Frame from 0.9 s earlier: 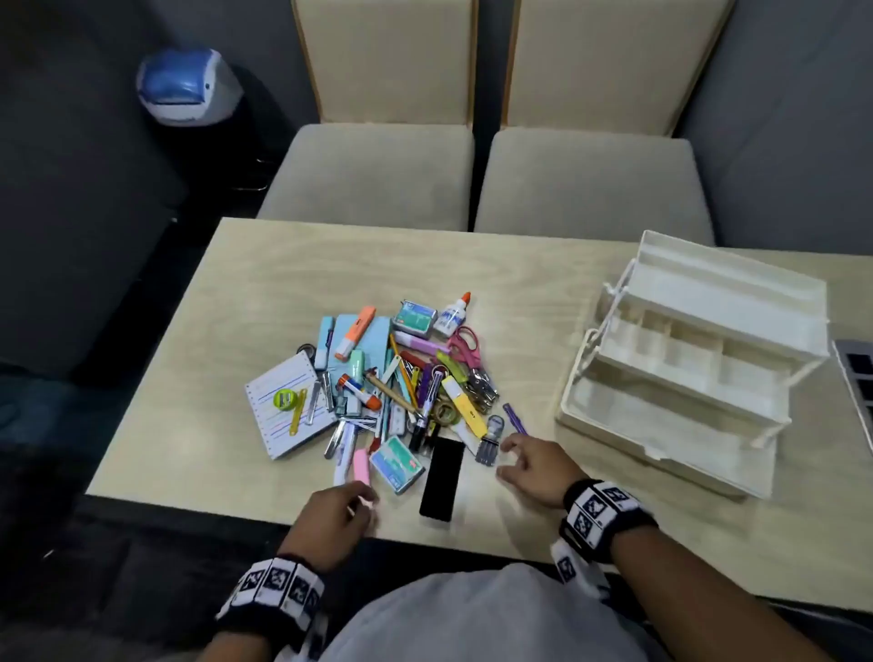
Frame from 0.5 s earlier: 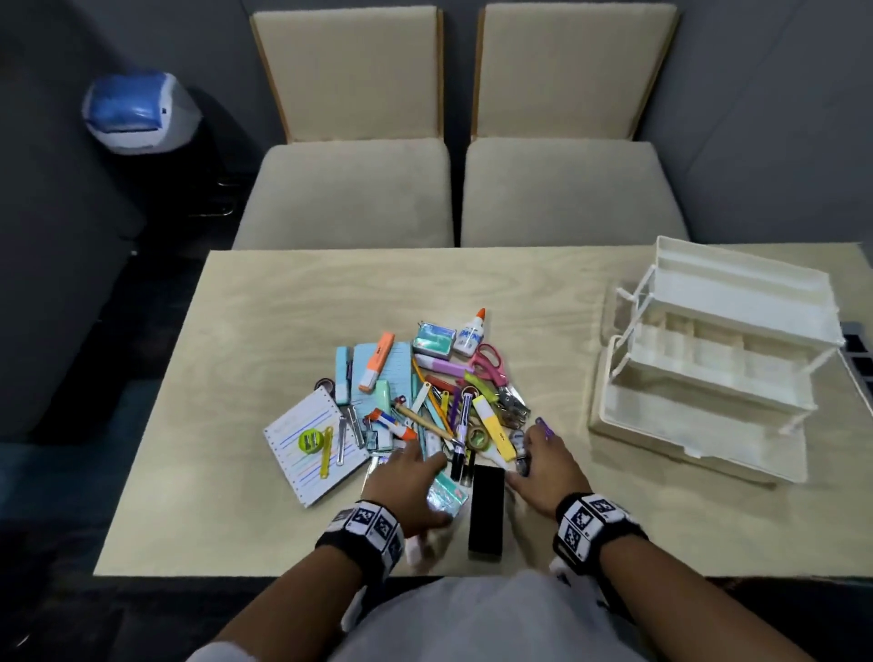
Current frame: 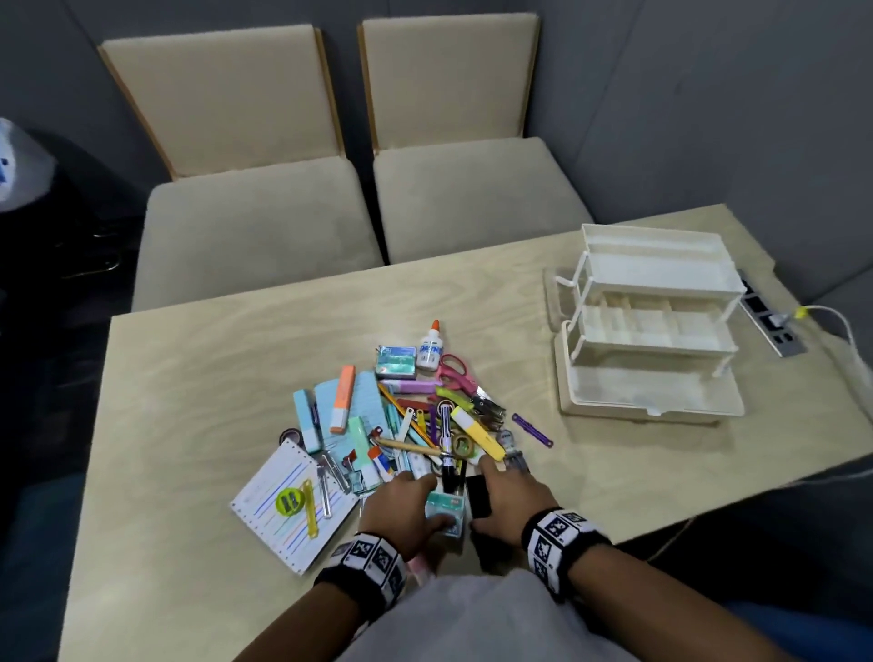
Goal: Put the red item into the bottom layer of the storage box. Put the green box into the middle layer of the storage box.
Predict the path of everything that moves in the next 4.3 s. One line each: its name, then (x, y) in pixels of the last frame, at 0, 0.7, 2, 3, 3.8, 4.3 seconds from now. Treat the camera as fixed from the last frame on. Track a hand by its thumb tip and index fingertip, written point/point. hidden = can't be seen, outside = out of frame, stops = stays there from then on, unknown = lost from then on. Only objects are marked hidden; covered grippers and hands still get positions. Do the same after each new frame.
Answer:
red and black eraser block: (480, 508) (495, 492) (668, 391) (700, 370) (689, 379) (689, 379)
left hand: (454, 518)/(431, 492) (444, 542)/(427, 486) (636, 372)/(625, 376) (638, 402)/(607, 414) (435, 517)/(421, 500) (418, 513)/(423, 478)
right hand: (474, 521)/(484, 475) (492, 491)/(499, 460) (679, 422)/(697, 405) (663, 387)/(670, 402) (497, 485)/(497, 478) (452, 529)/(444, 489)

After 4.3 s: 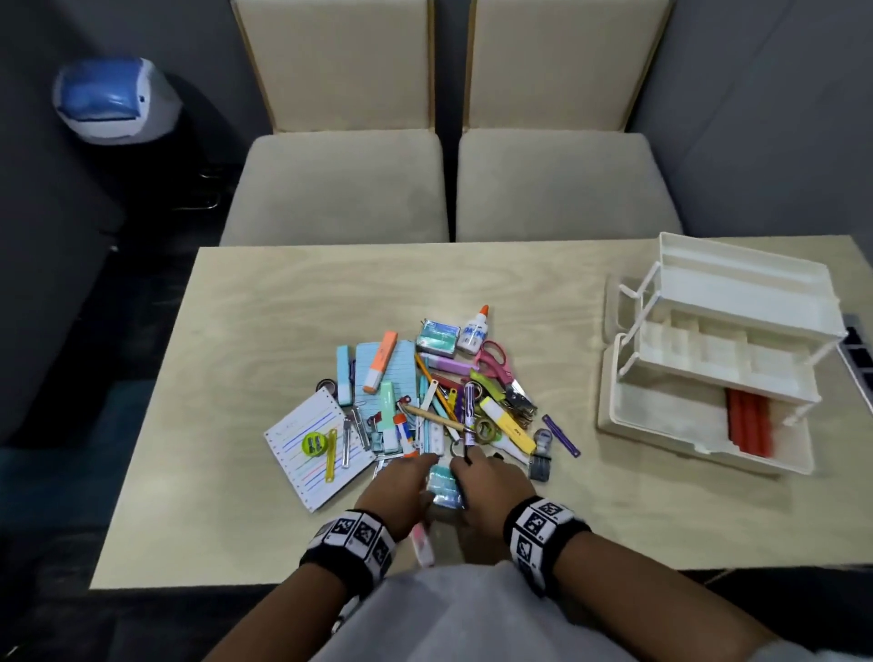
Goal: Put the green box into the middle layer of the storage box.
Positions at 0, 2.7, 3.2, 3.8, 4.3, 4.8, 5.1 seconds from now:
small green box: (445, 485) hidden hidden (530, 402) (650, 389) hidden hidden
small green box: (438, 336) hidden hidden (736, 323) stops

